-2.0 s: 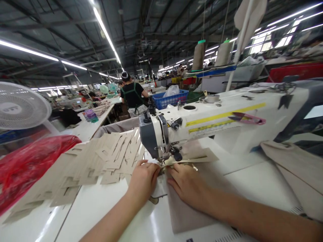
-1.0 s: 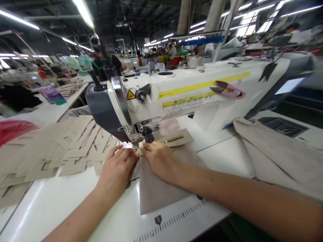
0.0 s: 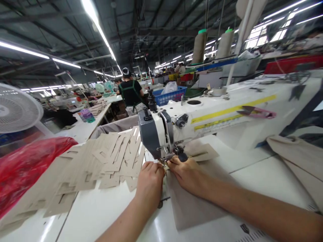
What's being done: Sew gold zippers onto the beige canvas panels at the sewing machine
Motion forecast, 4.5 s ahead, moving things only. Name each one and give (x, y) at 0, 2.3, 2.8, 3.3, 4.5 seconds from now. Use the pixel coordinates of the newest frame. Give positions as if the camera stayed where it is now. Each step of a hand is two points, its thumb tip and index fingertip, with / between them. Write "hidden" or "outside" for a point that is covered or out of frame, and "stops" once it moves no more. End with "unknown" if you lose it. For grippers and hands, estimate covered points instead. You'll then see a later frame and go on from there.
beige canvas panel with gold zipper and slotted facing: (197, 192) (212, 206) (200, 194) (210, 203) (204, 209)
left hand: (165, 169)/(166, 173) (170, 225)/(179, 222) (169, 190)/(177, 182) (167, 191)/(175, 191) (166, 185)/(177, 178)

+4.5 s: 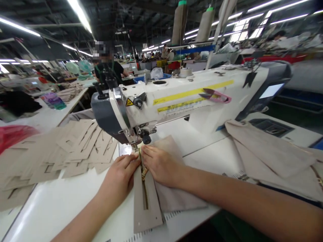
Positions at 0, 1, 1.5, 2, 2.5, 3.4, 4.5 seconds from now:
beige canvas panel with gold zipper and slotted facing: (166, 185) (155, 170) (156, 159) (152, 156) (157, 152) (155, 145) (155, 140)
left hand: (133, 169)/(145, 162) (136, 167)/(141, 163) (131, 163)/(139, 161) (130, 167)/(139, 161) (132, 168)/(142, 161) (133, 163)/(140, 163) (133, 161)/(138, 163)
right hand: (144, 163)/(140, 159) (144, 164)/(138, 153) (142, 154)/(136, 153) (142, 147)/(140, 151) (144, 181)/(137, 158) (146, 158)/(137, 157) (142, 155)/(134, 156)

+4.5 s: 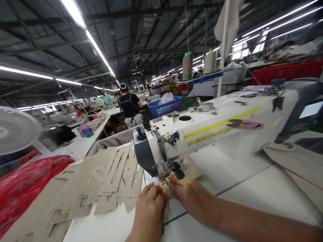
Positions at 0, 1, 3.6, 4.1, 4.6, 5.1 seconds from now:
beige canvas panel with gold zipper and slotted facing: (184, 169) (183, 167) (212, 210) (202, 219) (198, 210) (197, 211)
left hand: (165, 195)/(169, 199) (162, 191)/(166, 194) (164, 209)/(169, 199) (162, 193)/(167, 195) (162, 187)/(166, 192) (162, 191)/(168, 196)
right hand: (173, 188)/(164, 189) (172, 185)/(167, 188) (182, 156)/(184, 158) (174, 189)/(166, 188) (172, 184)/(168, 189) (172, 187)/(167, 189)

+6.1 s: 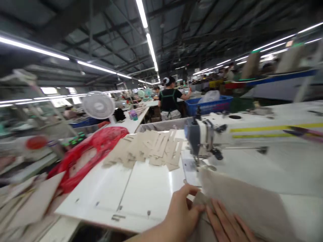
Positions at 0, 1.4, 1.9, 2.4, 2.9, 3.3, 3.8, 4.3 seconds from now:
beige canvas panel with gold zipper: outside outside outside (240, 193) (243, 199) (238, 193) (265, 207) (246, 217)
right hand: (211, 237)/(206, 206) outside outside (250, 239)/(241, 229) outside outside outside outside/(243, 224)

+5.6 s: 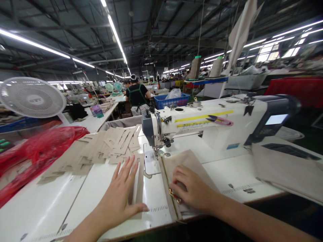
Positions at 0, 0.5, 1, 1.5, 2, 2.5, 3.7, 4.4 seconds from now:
beige canvas panel with gold zipper: (187, 183) (188, 185) (187, 183) (191, 187) (188, 185) (186, 175) (182, 168) (182, 167)
beige slotted facing strip: (136, 186) (141, 196) (150, 195) (166, 197) (166, 189) (162, 180) (165, 176) (165, 174)
left hand: (149, 208)/(142, 164) (134, 232)/(139, 198) (137, 188)/(143, 181) (157, 173)/(163, 172) (157, 172)/(163, 169) (156, 174)/(162, 167) (157, 165)/(163, 160) (155, 167)/(163, 160)
right hand: (173, 184)/(173, 186) (174, 188)/(173, 190) (170, 177)/(163, 165) (173, 179)/(163, 167) (171, 178)/(163, 165) (167, 177)/(161, 161) (171, 171)/(160, 156) (171, 171)/(159, 156)

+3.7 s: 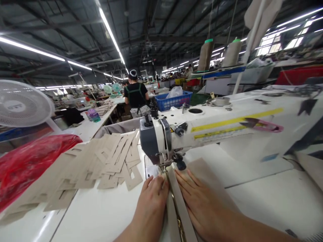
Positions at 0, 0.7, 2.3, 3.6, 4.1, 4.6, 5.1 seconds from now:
beige canvas panel with gold zipper: (202, 198) (201, 196) (195, 179) (191, 169) stops
beige slotted facing strip: (177, 208) (176, 205) (171, 187) (167, 175) (164, 175) (165, 175) (167, 174)
left hand: (163, 191)/(172, 182) (161, 194)/(171, 182) (163, 184)/(169, 181) (157, 180)/(164, 180) (166, 195)/(166, 205) (174, 205)/(177, 198) (172, 207)/(171, 212)
right hand: (185, 201)/(168, 178) (185, 202)/(166, 178) (169, 173)/(166, 174) (171, 193)/(167, 196) (169, 181)/(167, 183) (172, 171)/(170, 175) (173, 170)/(170, 173)

